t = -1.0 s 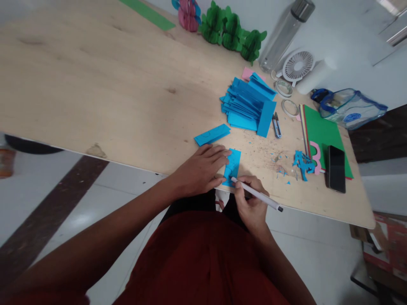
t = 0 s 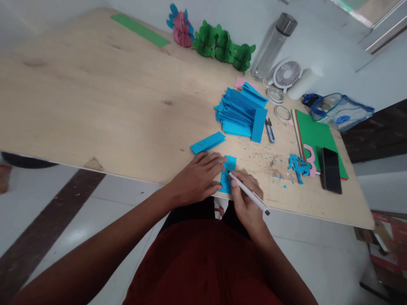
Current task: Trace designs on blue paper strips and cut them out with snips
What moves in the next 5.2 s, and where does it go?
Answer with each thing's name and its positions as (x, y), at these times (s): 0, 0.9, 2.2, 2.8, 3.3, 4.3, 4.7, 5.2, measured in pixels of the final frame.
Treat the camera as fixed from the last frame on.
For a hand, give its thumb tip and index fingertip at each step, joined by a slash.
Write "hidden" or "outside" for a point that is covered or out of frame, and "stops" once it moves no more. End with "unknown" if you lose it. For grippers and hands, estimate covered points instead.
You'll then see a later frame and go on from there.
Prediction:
white pen: (249, 193) (240, 201) (253, 175) (248, 172) (248, 174) (252, 181) stops
right hand: (234, 183)/(229, 176) (231, 183)/(226, 176) (235, 169)/(233, 164) (232, 165)/(229, 164) (232, 166)/(230, 165) (235, 173)/(233, 171) stops

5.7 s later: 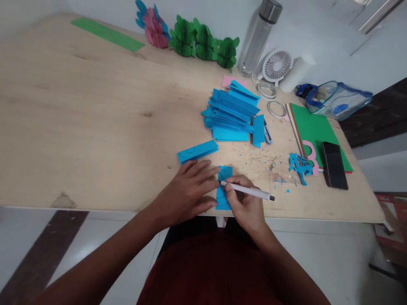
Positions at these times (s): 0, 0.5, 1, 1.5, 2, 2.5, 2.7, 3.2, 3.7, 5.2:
white pen: (247, 191) (247, 191) (248, 191) (249, 191) (252, 192) (253, 192) (252, 191) (248, 185) (255, 204) (236, 213)
blue paper strip with traced design: (223, 188) (223, 188) (223, 188) (223, 188) (223, 188) (223, 188) (223, 188) (223, 188) (223, 188) (218, 198)
left hand: (213, 201)/(222, 184) (213, 201)/(221, 184) (213, 201)/(220, 185) (214, 201)/(220, 184) (215, 201)/(220, 187) (214, 201)/(220, 186) (214, 202)/(221, 185) (213, 201)/(221, 185) (213, 201)/(220, 187) (210, 203)/(214, 199)
right hand: (228, 186)/(224, 186) (229, 186)/(224, 188) (229, 186)/(225, 186) (230, 186)/(226, 186) (232, 187)/(229, 186) (233, 186)/(230, 184) (232, 184)/(230, 182) (228, 179)/(226, 177) (239, 188)/(232, 176) (230, 203)/(223, 190)

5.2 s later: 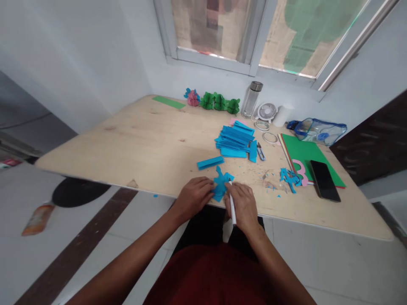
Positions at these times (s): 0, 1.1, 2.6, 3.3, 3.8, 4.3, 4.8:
white pen: (232, 203) (230, 204) (228, 203) (230, 201) (249, 209) (235, 204) (230, 202)
blue paper strip with traced design: (219, 192) (220, 187) (220, 187) (221, 185) (244, 187) (246, 181) (246, 181)
blue cut-out paper template: (221, 180) (209, 158) (177, 148) stops
folded blue paper strip: (210, 163) (215, 161) (183, 145) stops
plain blue paper strip: (253, 151) (253, 151) (241, 149) (208, 182) (214, 182) stops
left hand: (213, 192)/(216, 191) (208, 167)/(210, 159) (233, 148)/(231, 151) (196, 188)/(198, 191) (209, 195)/(212, 193) (220, 206)/(225, 190) (171, 160)/(175, 155)
right hand: (228, 195)/(223, 185) (226, 196)/(222, 185) (227, 195)/(221, 185) (226, 193)/(221, 182) (242, 201)/(237, 191) (230, 197)/(225, 186) (224, 195)/(222, 181)

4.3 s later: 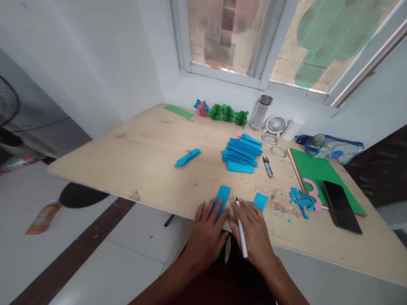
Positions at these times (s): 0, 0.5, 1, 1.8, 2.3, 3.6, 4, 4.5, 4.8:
white pen: (242, 229) (236, 228) (223, 232) (228, 230) (225, 228) (225, 226) stops
blue cut-out paper template: (183, 160) (183, 160) (182, 160) (219, 203) stops
left hand: (225, 229)/(231, 210) (177, 173)/(181, 167) (173, 166)/(176, 171) (215, 213)/(218, 213) (211, 218)/(220, 206) (214, 220)/(225, 208) (212, 221)/(218, 210) (213, 220)/(219, 209) (213, 221)/(220, 212)
right hand: (236, 220)/(231, 206) (230, 218)/(228, 201) (219, 220)/(213, 210) (225, 221)/(222, 202) (222, 220)/(217, 205) (224, 219)/(218, 202) stops

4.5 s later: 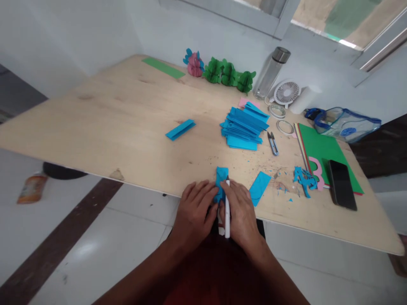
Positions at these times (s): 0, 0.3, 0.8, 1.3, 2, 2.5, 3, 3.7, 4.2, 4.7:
left hand: (214, 203)/(220, 191) (213, 204)/(221, 195) (214, 191)/(223, 184) (215, 188)/(223, 177) (215, 189)/(223, 179) (215, 189)/(222, 180) (215, 188)/(221, 181) (216, 187)/(223, 178) stops

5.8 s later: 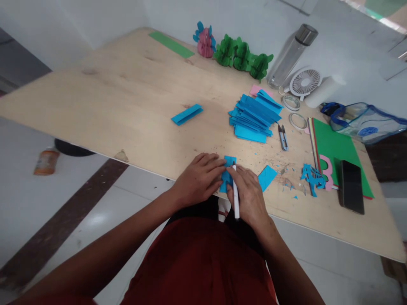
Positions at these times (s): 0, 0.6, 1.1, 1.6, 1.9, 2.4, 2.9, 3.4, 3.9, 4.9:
left hand: (221, 181)/(229, 170) (219, 181)/(228, 171) (220, 182)/(228, 172) (220, 181)/(229, 171) (220, 179)/(228, 173) (220, 178)/(228, 173) (221, 185)/(229, 172) (220, 185)/(228, 171) (219, 183)/(228, 170) (217, 184)/(223, 181)
right hand: (231, 185)/(225, 169) (228, 191)/(226, 170) (228, 191)/(225, 171) (227, 194)/(224, 174) (232, 190)/(224, 175) stops

